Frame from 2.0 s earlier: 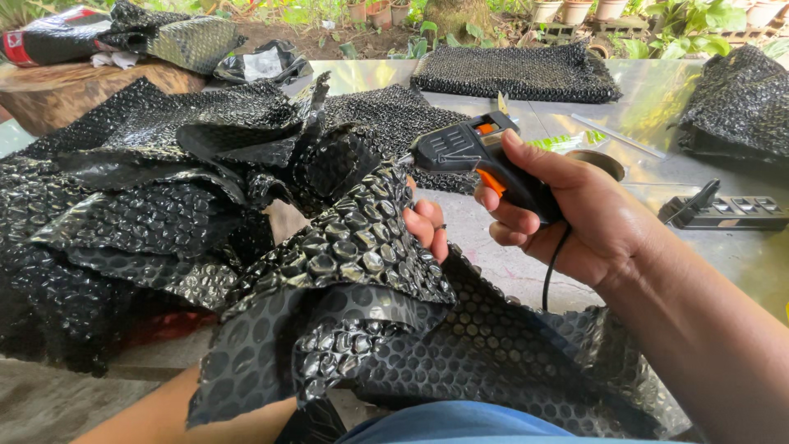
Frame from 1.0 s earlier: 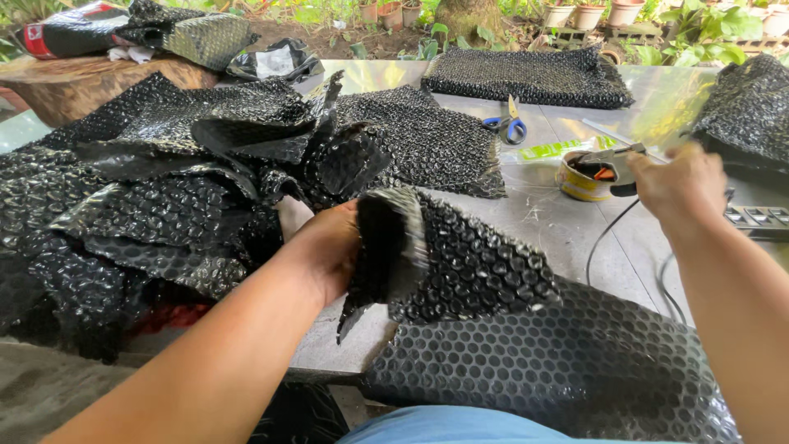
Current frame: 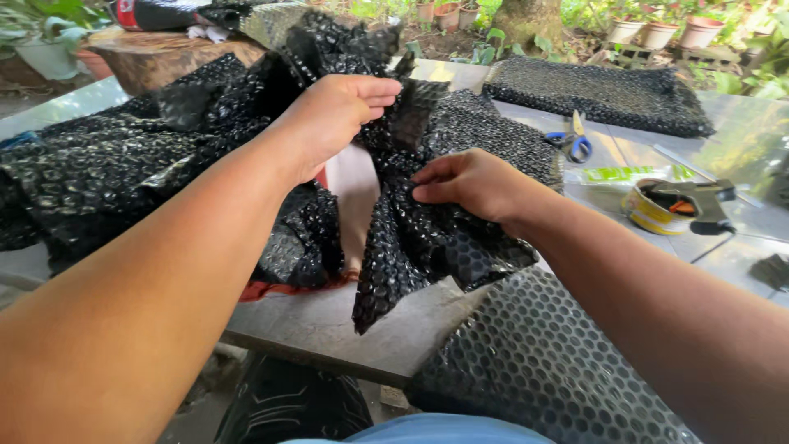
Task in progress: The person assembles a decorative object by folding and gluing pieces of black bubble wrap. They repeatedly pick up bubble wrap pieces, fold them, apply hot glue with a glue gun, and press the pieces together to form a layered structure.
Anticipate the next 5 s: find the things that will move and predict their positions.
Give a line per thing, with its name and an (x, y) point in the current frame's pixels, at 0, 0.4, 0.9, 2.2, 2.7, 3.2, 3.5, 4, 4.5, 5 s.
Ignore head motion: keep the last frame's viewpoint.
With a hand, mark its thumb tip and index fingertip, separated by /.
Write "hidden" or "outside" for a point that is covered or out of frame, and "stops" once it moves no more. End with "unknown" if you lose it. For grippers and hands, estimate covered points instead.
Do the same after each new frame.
folded black bubble wrap piece: (425, 244) (381, 206) (378, 198) (404, 209) (415, 214) (401, 203) (411, 212) stops
black bubble wrap sheet: (542, 364) (542, 364) (542, 364) (542, 364) (542, 364) (542, 364) (542, 364) (542, 364) (542, 364) (591, 324)
layered black bubble wrap decoration: (197, 154) (186, 146) (201, 158) (223, 167) (226, 165) (202, 146) (217, 145) (219, 164) (247, 182) (247, 182)
left hand: (366, 111)/(393, 87) (358, 110)/(386, 90) (344, 142)/(369, 145) (361, 216)/(358, 213) (353, 205)/(347, 201) (350, 117)/(339, 113) (367, 136)/(351, 135) (399, 230)/(385, 223) (460, 247)/(446, 237) (528, 287)/(521, 270)
right hand: (419, 196)/(418, 187) (390, 176)/(389, 164) (385, 178)/(392, 166) (401, 188)/(398, 189) (405, 192)/(397, 181) (405, 178)/(405, 169) (437, 154)/(438, 149) (436, 187)/(418, 173) (506, 209)/(507, 210) (571, 208)/(576, 212)

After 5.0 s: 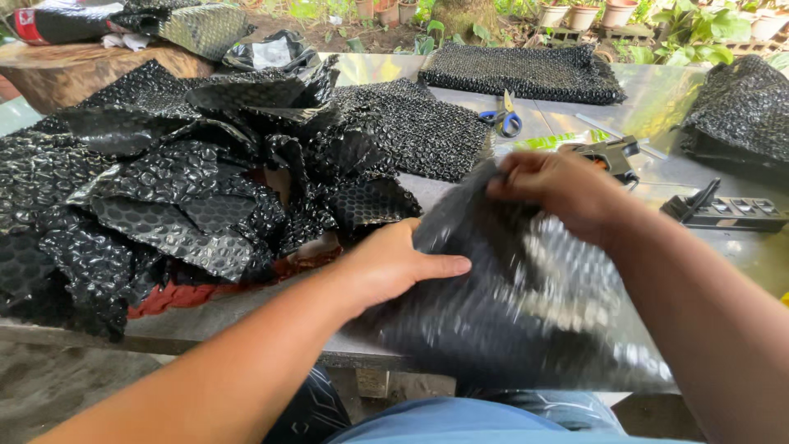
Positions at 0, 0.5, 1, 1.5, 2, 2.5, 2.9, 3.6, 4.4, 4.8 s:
black bubble wrap sheet: (512, 290) (491, 253) (480, 267) (473, 236) (432, 274) (475, 275) (469, 240) (482, 280) (427, 244) (445, 273)
left hand: (460, 265)/(456, 251) (386, 219)/(379, 211) (374, 210)/(377, 200) (394, 236)/(355, 211) (339, 199)/(376, 206) (420, 251)/(433, 231) (431, 226)/(429, 209) (397, 209)/(421, 176) (390, 206)/(406, 213) (405, 198)/(422, 206)
right hand: (495, 187)/(502, 191) (505, 136)/(510, 121) (502, 217)/(518, 168) (523, 206)/(522, 182) (451, 308)/(437, 261) (508, 228)/(496, 211) (529, 210)/(519, 195) (504, 217)/(491, 208) (484, 192)/(468, 202) (464, 178)/(448, 215)

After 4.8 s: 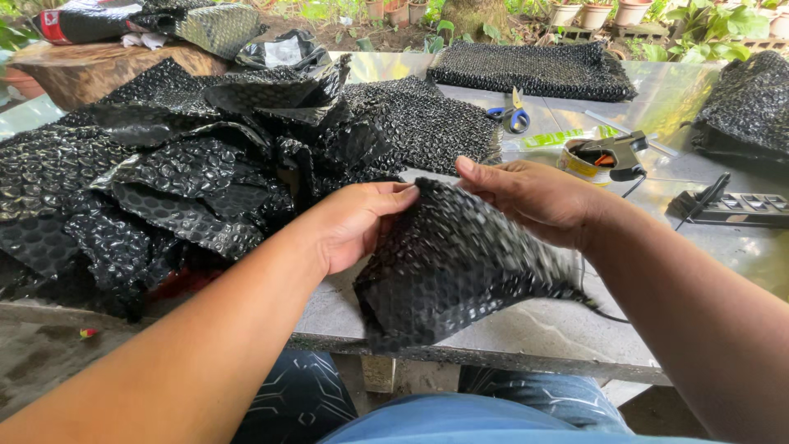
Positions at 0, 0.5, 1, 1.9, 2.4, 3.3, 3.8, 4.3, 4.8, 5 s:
black bubble wrap sheet: (454, 261) (467, 262) (451, 264) (446, 270) (447, 296) (449, 254) (454, 253) (475, 278) (449, 269) (449, 269)
left hand: (413, 189)/(430, 197) (431, 210)/(432, 193) (426, 208)/(425, 190) (431, 234)/(437, 229) (437, 240)/(445, 214) (429, 187)/(444, 201) (433, 175)/(442, 191) (441, 185)/(443, 194) (412, 172)/(404, 187) (429, 191)/(429, 201)
right hand: (472, 169)/(456, 206) (466, 180)/(456, 192) (473, 203)/(444, 174) (484, 205)/(462, 209) (474, 243)/(464, 241) (483, 185)/(470, 183) (466, 170)/(442, 214) (461, 204)/(433, 217) (458, 235)/(431, 213) (457, 227)/(432, 212)

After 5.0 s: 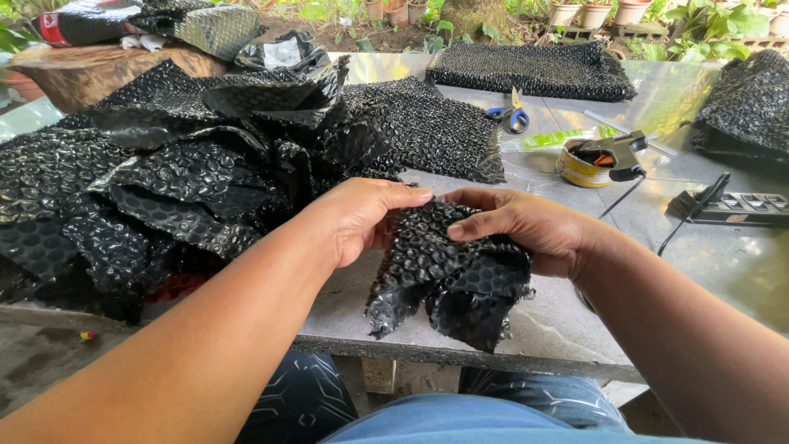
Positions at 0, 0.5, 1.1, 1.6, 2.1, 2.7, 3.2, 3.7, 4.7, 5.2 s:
black bubble wrap sheet: (446, 269) (419, 250) (435, 278) (446, 285) (455, 283) (443, 269) (422, 271) (451, 260) (486, 262) (460, 261)
left hand: (426, 191)/(427, 201) (388, 182)/(395, 192) (411, 208)/(414, 191) (438, 199)/(433, 204) (438, 202)/(436, 206) (420, 200)/(421, 213) (400, 206)/(402, 221) (410, 188)/(422, 198) (421, 205)/(425, 214) (412, 191)/(441, 202)
right hand: (454, 226)/(430, 211) (489, 174)/(473, 187) (460, 183)/(434, 205) (452, 217)/(447, 212) (438, 201)/(428, 215) (458, 197)/(444, 207) (460, 187)/(443, 212) (445, 221)/(430, 221) (453, 172)/(450, 177) (447, 169)/(443, 173)

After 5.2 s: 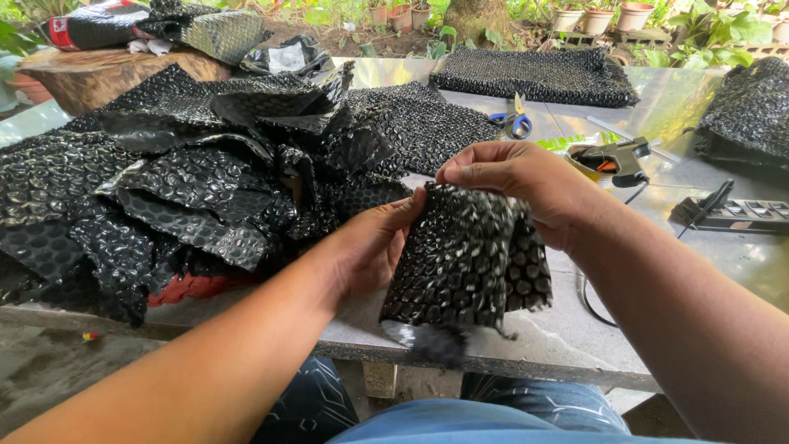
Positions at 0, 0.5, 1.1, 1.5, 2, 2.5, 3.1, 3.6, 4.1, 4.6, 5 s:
black bubble wrap sheet: (462, 265) (462, 269) (454, 268) (444, 267) (399, 230) (373, 249) (397, 275) (435, 268) (455, 285) (438, 261) (424, 238)
left hand: (415, 195)/(443, 207) (426, 211)/(441, 221) (424, 215)/(444, 224) (414, 205)/(438, 223) (415, 164)/(445, 189) (387, 169)/(414, 200) (414, 196)/(414, 242) (419, 191)/(426, 239) (437, 201)/(435, 226) (430, 209)/(421, 202) (416, 155)/(409, 147)
right hand: (450, 173)/(446, 178) (457, 187)/(452, 193) (453, 197)/(448, 203) (446, 200)/(438, 201) (449, 189)/(448, 178) (448, 209)/(431, 189) (463, 216)/(450, 209) (474, 209)/(460, 197) (485, 223)/(461, 227) (487, 189)/(484, 191) (428, 211)/(430, 186)

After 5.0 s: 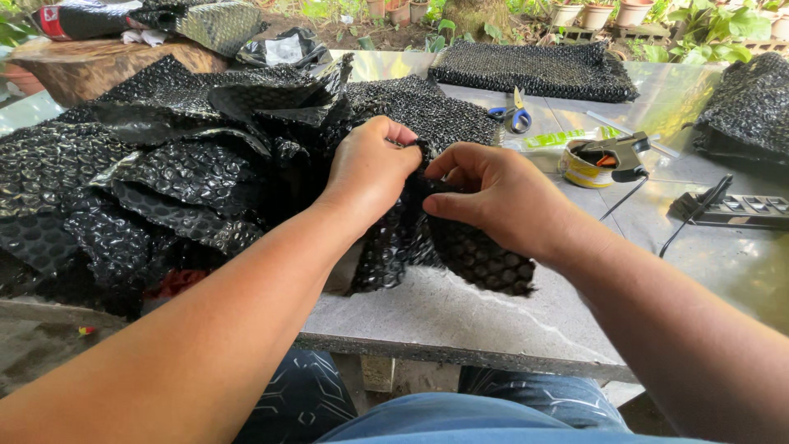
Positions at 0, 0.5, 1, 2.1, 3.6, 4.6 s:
black bubble wrap sheet: (425, 234) (429, 217) (425, 224) (438, 280) (354, 267) (341, 216)
layered black bubble wrap decoration: (179, 180) (179, 180) (179, 180) (179, 180) (107, 170) (107, 171)
left hand: (418, 151)/(411, 142) (431, 145)/(428, 150) (404, 142)/(404, 164) (425, 195)/(428, 220) (274, 139)/(308, 96) (274, 168)/(284, 168)
right hand: (430, 208)/(432, 182) (488, 135)/(482, 143) (486, 180)/(472, 152) (437, 209)/(428, 219) (320, 191)/(313, 195) (308, 165)/(315, 160)

